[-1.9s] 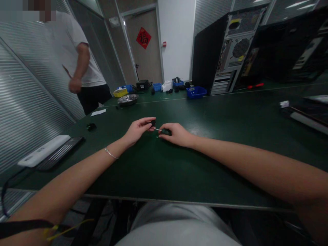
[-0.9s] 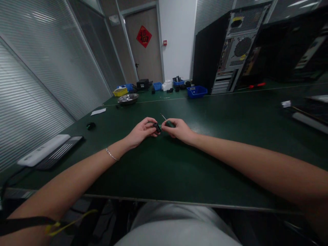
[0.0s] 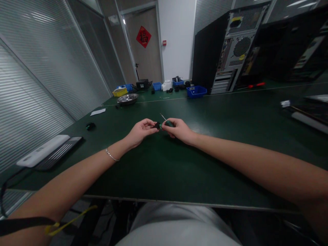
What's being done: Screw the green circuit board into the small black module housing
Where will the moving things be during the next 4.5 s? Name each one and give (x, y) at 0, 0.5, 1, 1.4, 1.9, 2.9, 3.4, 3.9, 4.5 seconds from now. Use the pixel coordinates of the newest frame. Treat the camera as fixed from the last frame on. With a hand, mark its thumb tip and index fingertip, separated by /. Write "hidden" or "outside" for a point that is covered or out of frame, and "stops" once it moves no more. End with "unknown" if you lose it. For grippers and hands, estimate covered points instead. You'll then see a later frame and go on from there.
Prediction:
small black module housing: (157, 126) (157, 126) (156, 126) (156, 126) (157, 126) (64, 119) (104, 110) (154, 126) (153, 124)
small green circuit board: (160, 126) (160, 127) (159, 127) (159, 127) (159, 127) hidden hidden (153, 127) (152, 124)
left hand: (157, 130)/(154, 126) (157, 130)/(158, 123) (156, 130)/(156, 123) (157, 130)/(156, 123) (158, 132)/(159, 123) (63, 121)/(62, 118) (104, 111)/(104, 110) (153, 125)/(157, 123) (153, 126)/(156, 121)
right hand: (161, 127)/(163, 128) (160, 128)/(161, 129) (160, 129)/(161, 129) (160, 129)/(161, 128) (159, 131)/(161, 130) (159, 132)/(159, 132) (159, 132)/(158, 132) (164, 126)/(161, 121) (163, 129)/(158, 124)

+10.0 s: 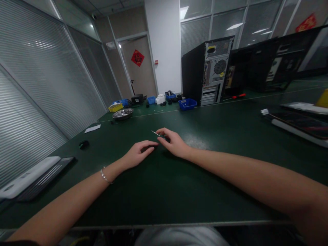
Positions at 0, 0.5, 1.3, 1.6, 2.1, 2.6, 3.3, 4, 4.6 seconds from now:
small screwdriver with dark green handle: (162, 137) (160, 146) (161, 144) (163, 138) (163, 137) (162, 138) (161, 141) stops
small green circuit board: hidden (153, 159) (154, 146) (156, 143) (154, 143) (153, 141) (152, 141) (153, 143) (153, 144)
left hand: (153, 148)/(159, 143) (146, 139)/(151, 134) (147, 142)/(150, 136) (148, 142)/(152, 137) (147, 138)/(149, 141) (150, 143)/(152, 138) (151, 144)/(152, 139) stops
right hand: (159, 138)/(155, 134) (156, 153)/(153, 148) (156, 150)/(155, 149) (158, 143)/(156, 142) (156, 144)/(156, 141) (157, 142)/(157, 142) (157, 144)/(156, 144) (157, 146)/(154, 144) (155, 147)/(152, 143)

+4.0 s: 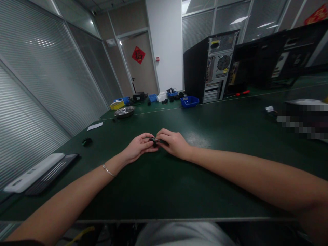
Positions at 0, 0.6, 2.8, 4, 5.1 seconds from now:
small screwdriver with dark green handle: (162, 141) (163, 141) (162, 140) (165, 137) (165, 135)
small black module housing: (154, 143) (154, 143) (102, 124) (153, 137) (155, 138)
left hand: (154, 144)/(153, 137) (154, 144)/(155, 137) (103, 120)/(105, 120) (154, 139)/(157, 134) (157, 142)/(160, 136)
right hand: (159, 144)/(156, 142) (157, 145)/(154, 141) (157, 145)/(154, 143) (162, 142)/(156, 134) (163, 138)/(158, 133)

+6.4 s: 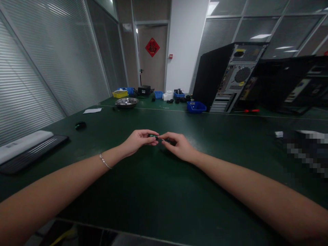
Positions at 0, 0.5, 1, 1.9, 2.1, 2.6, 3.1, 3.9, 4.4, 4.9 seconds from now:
small black module housing: (154, 137) (155, 138) (154, 138) (147, 131) (152, 129) (155, 137) (155, 139) (154, 139) (155, 141) (158, 146)
left hand: (156, 140)/(159, 135) (154, 139)/(158, 135) (156, 141)/(159, 136) (151, 132)/(149, 128) (151, 131)/(154, 129) (155, 139)/(160, 133) (155, 137)/(160, 136) (156, 136)/(161, 138) (157, 143)/(164, 141) (157, 151)/(165, 145)
right hand: (164, 144)/(157, 139) (163, 144)/(157, 139) (163, 144)/(156, 140) (163, 144)/(156, 140) (163, 145)/(156, 140) (164, 143)/(157, 137) (164, 144)/(156, 138) (163, 146)/(156, 141) (167, 137)/(164, 130) (166, 139)/(162, 132)

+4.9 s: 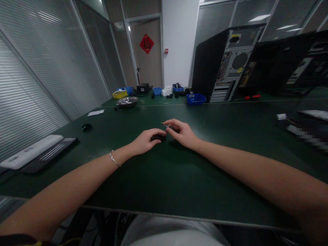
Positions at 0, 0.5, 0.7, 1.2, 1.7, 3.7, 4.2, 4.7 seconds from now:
small screwdriver with dark green handle: (171, 128) (169, 131) (167, 134) (167, 130) (170, 126) (167, 129) (165, 131) (166, 132)
small black module housing: (160, 137) (155, 125) (157, 130) (157, 129) (159, 131) (117, 111) (108, 110) (98, 110)
small green circuit board: hidden (159, 141) (159, 141) (161, 133) (161, 130) hidden hidden hidden
left hand: (160, 142)/(167, 136) (154, 127)/(156, 121) (156, 129)/(159, 127) (157, 131)/(157, 126) (158, 133)/(159, 127) (114, 110)/(115, 107) unknown
right hand: (167, 130)/(163, 124) (166, 135)/(160, 128) (161, 141)/(159, 137) (162, 134)/(161, 134) (162, 129)/(162, 130) (161, 133)/(159, 133) stops

